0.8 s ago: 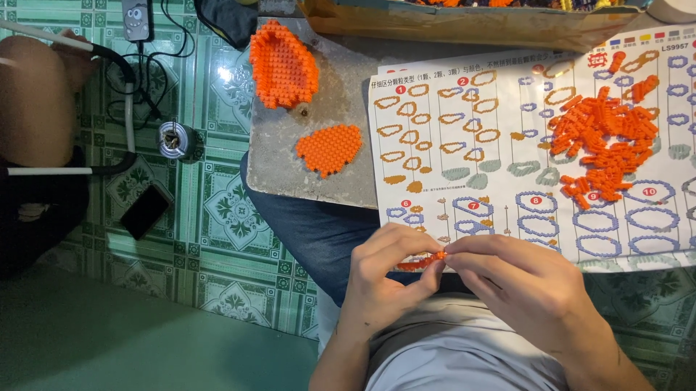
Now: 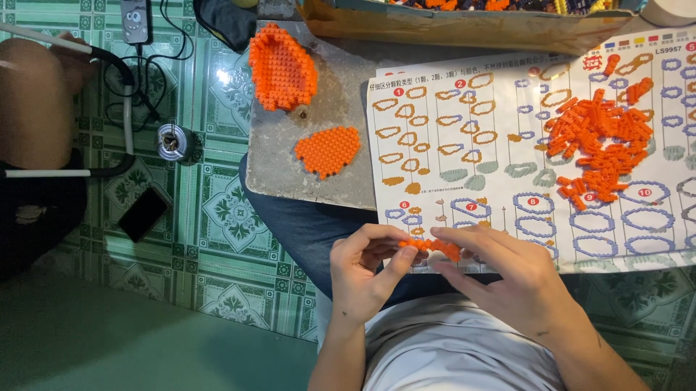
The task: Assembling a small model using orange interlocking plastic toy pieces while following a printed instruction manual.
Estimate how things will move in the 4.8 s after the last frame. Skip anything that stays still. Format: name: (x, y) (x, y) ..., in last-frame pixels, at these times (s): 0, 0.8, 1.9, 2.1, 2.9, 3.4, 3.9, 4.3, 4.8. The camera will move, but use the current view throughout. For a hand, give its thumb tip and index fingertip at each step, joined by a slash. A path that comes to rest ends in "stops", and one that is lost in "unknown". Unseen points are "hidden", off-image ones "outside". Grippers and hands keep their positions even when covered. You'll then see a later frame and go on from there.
thin orange ring of interlocking pieces: (431, 247) (434, 246) (450, 245) (456, 243) (440, 215) stops
left hand: (414, 254)/(406, 239) (414, 263)/(408, 242) (432, 274)/(421, 255) (441, 274)/(430, 258) (416, 220)/(414, 213) (409, 214)/(408, 215) stops
right hand: (440, 272)/(438, 232) (453, 266)/(449, 235) (472, 251)/(486, 233) (477, 251)/(487, 232) (467, 234)/(466, 214) stops

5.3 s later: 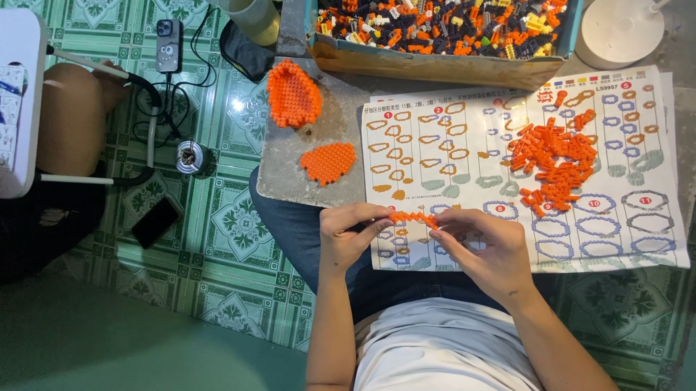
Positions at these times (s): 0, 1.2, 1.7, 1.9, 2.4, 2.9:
thin orange ring of interlocking pieces: (414, 217) (413, 223) (415, 227) (428, 239) (428, 244) (429, 249)
left hand: (392, 218)/(388, 214) (403, 228)/(393, 216) (397, 236)/(394, 229) (405, 243)/(405, 238) (410, 252)/(411, 245) (412, 263)/(409, 247)
right hand: (438, 238)/(436, 217) (440, 244)/(438, 224) (439, 249)/(439, 228) (435, 253)/(443, 235) (433, 255)/(448, 245) (436, 264)/(448, 246)

